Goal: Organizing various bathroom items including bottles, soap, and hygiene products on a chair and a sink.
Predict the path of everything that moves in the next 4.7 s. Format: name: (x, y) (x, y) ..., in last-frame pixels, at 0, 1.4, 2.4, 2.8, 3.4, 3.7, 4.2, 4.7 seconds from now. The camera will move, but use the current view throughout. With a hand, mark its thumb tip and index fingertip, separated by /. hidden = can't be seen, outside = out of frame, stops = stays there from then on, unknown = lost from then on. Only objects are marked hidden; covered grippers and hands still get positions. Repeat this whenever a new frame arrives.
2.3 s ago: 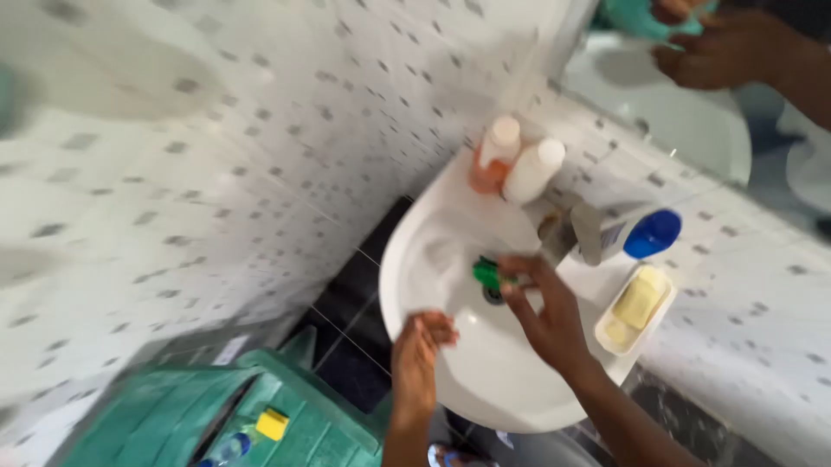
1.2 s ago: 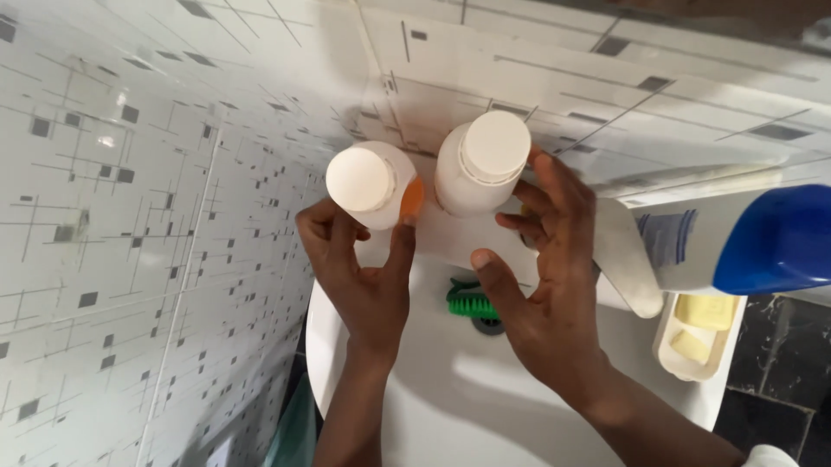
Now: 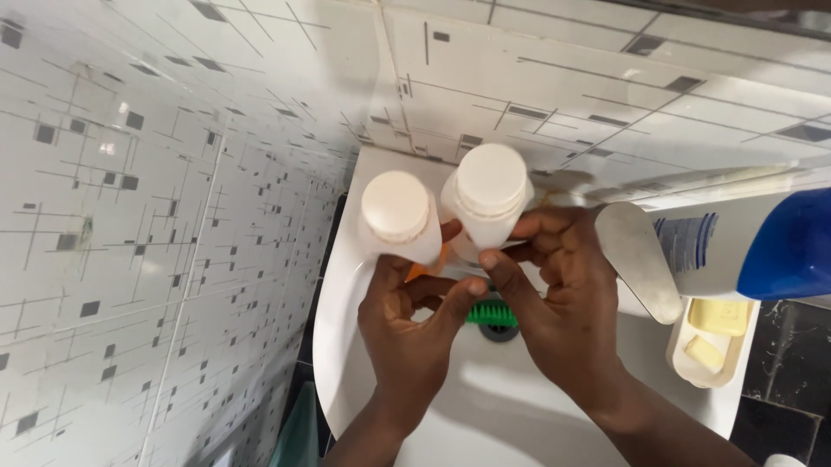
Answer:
bottle of orange liquid with white cap: (405, 226) (501, 257) outside outside outside outside outside outside
white bottle with white cap: (488, 198) (486, 245) outside outside outside outside outside outside
white shampoo bottle with blue cap: (740, 246) (760, 241) outside outside outside outside outside outside
left hand: (480, 281)/(438, 232) (512, 270)/(461, 247) outside outside outside outside outside outside
right hand: (489, 259)/(515, 225) (711, 295)/outside outside outside outside outside outside outside

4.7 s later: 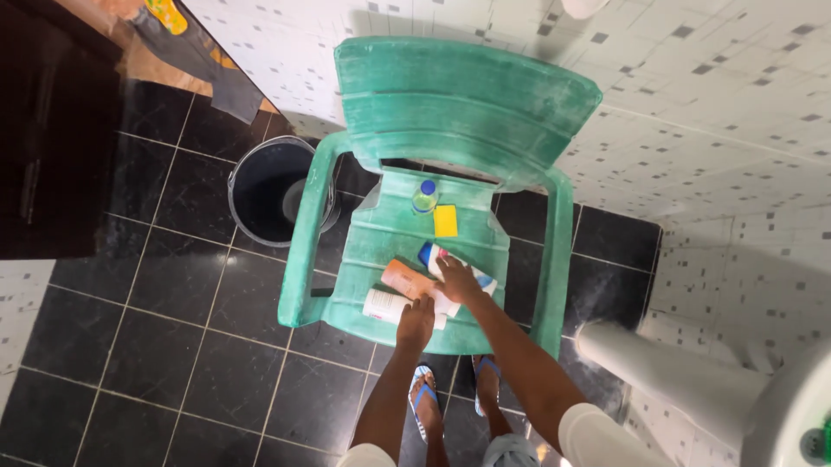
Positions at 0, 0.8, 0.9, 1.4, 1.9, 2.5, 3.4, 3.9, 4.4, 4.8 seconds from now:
white bottle with white cap: (396, 309) (396, 288) (400, 280) (416, 256) stops
white shampoo bottle with blue cap: (457, 269) (471, 254) stops
cream oblong soap dish: outside outside outside outside outside outside outside outside (576, 380) (457, 352)
yellow soap bar: outside outside outside outside outside outside outside outside (592, 379) (461, 349)
small yellow soap sliver: hidden hidden hidden hidden hidden outside outside outside (642, 361) hidden
left hand: (426, 316)/(427, 303) (433, 309)/(437, 292) (431, 313)/(435, 295) (472, 342)/(476, 317) (614, 441)/(628, 420) outside outside outside (535, 411)/(540, 379) (429, 392)/(428, 363)
right hand: (435, 286)/(438, 257) (445, 302)/(449, 278) (443, 306)/(448, 279) (482, 353)/(488, 329) (633, 461)/(644, 438) outside outside outside (557, 398)/(631, 359) (437, 375)/(478, 318)

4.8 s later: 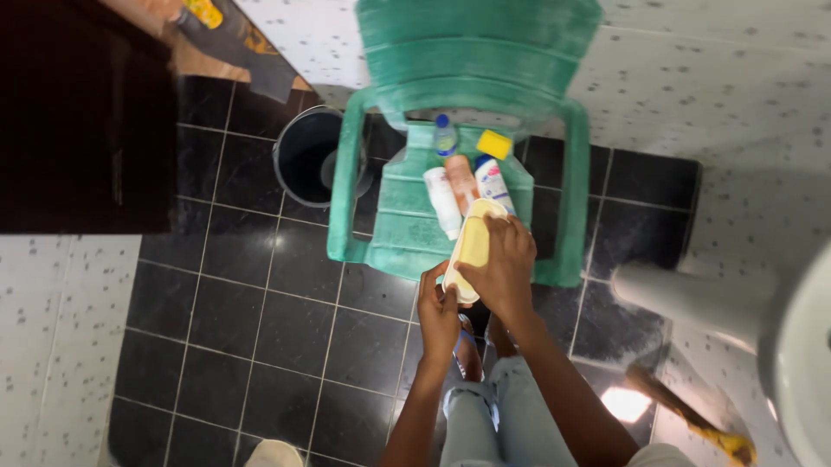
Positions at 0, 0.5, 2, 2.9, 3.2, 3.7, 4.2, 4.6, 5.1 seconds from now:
cream oblong soap dish: (474, 250) (453, 228) (434, 238) (429, 238) (428, 236) (421, 231) (420, 230) (427, 243) (449, 258)
yellow soap bar: (475, 243) (456, 219) (476, 254) stops
small yellow soap sliver: hidden hidden (418, 211) (415, 213) (414, 214) hidden hidden hidden (468, 233)
small yellow soap sliver: hidden hidden (449, 260) hidden hidden hidden hidden hidden (463, 236)
left hand: (453, 285)/(450, 262) (443, 260)/(434, 242) (442, 264)/(435, 240) (434, 268)/(431, 241) (430, 266)/(427, 236) (425, 253)/(418, 231) (414, 244)/(416, 237) (424, 250)/(424, 244) (443, 265)/(442, 256)
right hand: (458, 269)/(488, 216) (448, 242)/(465, 192) (484, 264)/(477, 237) (417, 229)/(423, 212) (415, 226)/(413, 206) (429, 236)/(426, 228) (426, 262)/(424, 248) (475, 244)/(473, 237) (484, 252)/(483, 247)

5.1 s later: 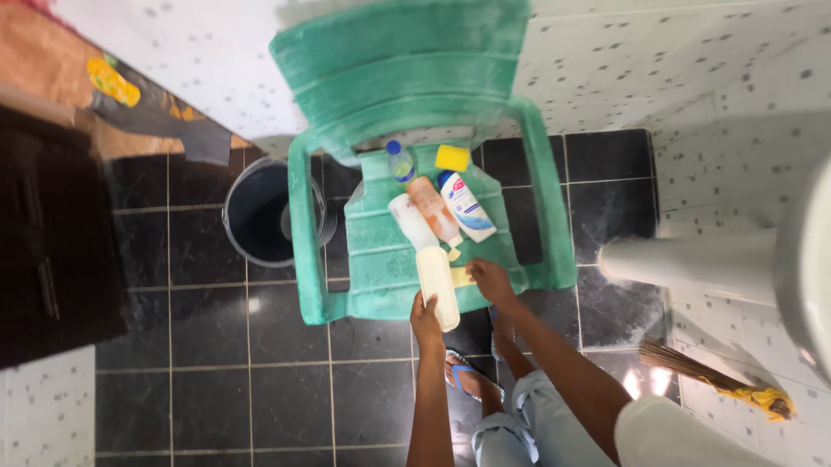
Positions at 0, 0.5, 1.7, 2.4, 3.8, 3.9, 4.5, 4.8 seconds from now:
cream oblong soap dish: (438, 288) (523, 273) (799, 244) outside stops
left hand: (434, 297)/(430, 287) (519, 286)/(514, 261) outside (442, 252)/(432, 242) outside unknown
right hand: (472, 271)/(470, 266) (547, 278)/(552, 260) (804, 267)/(826, 246) (540, 221)/(539, 200) outside outside outside unknown

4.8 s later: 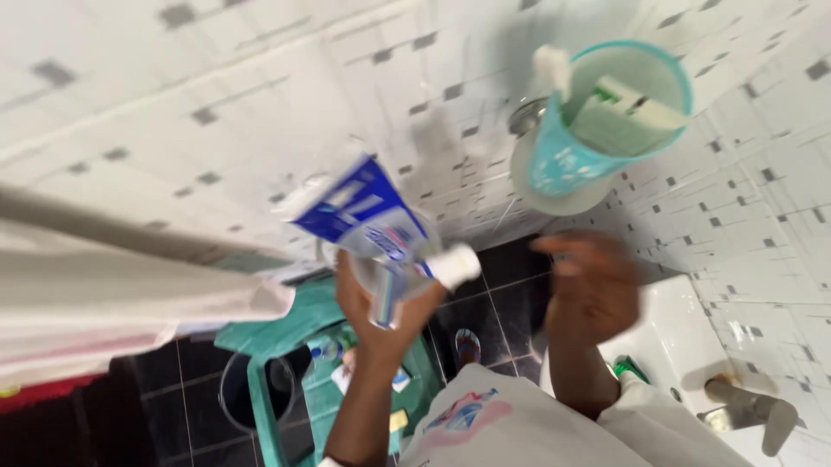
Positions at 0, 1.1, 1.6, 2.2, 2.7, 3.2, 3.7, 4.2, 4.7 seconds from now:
clear cup with toothpaste, toothbrush and razor: (392, 257) (370, 361) outside (341, 434) (354, 416) (335, 396) (327, 370) (329, 357) (322, 366)
teal floral cup with toiletries: (600, 123) (481, 313) (349, 384) (371, 417) (375, 382) (354, 335) (353, 334) (335, 348) (341, 349)
left hand: (444, 268)/(372, 225) (397, 353)/(349, 328) outside (352, 443)/(334, 427) (359, 421)/(344, 405) (350, 394)/(325, 387) (344, 369)/(317, 366) (346, 360)/(321, 353) (340, 364)/(313, 362)
right hand: (567, 263)/(587, 247) (417, 316)/(438, 246) (350, 423)/(352, 366) (379, 432)/(376, 396) (376, 402)/(380, 369) (353, 351)/(361, 327) (360, 347)/(364, 320) (340, 350)/(339, 336) (357, 353)/(362, 327)

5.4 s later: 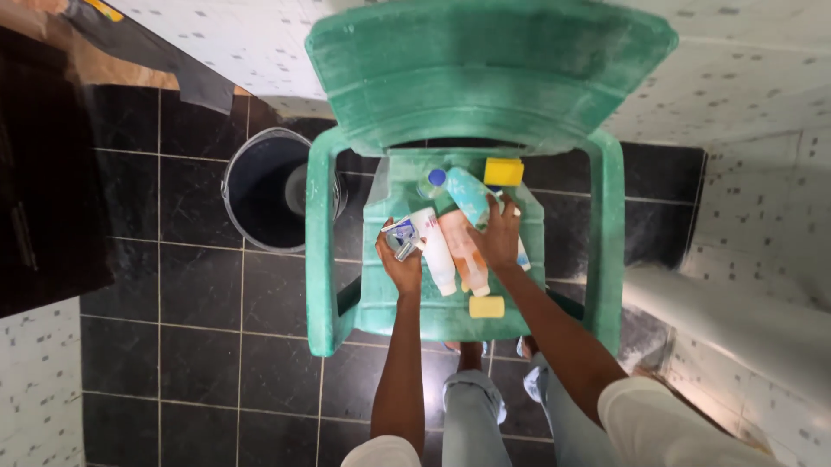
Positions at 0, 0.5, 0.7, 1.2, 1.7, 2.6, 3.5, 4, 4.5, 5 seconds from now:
clear cup with toothpaste, toothbrush and razor: (403, 239) (433, 249) (440, 246) (451, 241) (491, 203) (483, 229) (417, 268) (457, 295) outside outside
yellow sponge: (503, 171) (503, 171) (503, 171) (503, 171) (501, 167) (533, 174) (468, 214) (635, 344) hidden outside
small clear bottle with blue cap: (432, 183) (432, 183) (432, 183) (432, 183) (432, 183) (432, 183) (445, 174) (549, 238) outside outside
left hand: (427, 240)/(391, 221) (452, 250)/(424, 225) (457, 251)/(431, 223) (472, 246)/(447, 217) (510, 209)/(485, 169) (511, 233)/(473, 201) (448, 271)/(404, 238) (493, 306)/(453, 257) outside outside
right hand: (470, 228)/(490, 193) (476, 233)/(495, 199) (479, 222)/(496, 195) (515, 181)/(525, 165) (506, 178)/(505, 153) (536, 172)/(526, 158) (454, 188)/(467, 167) (558, 264)/(580, 233) outside outside

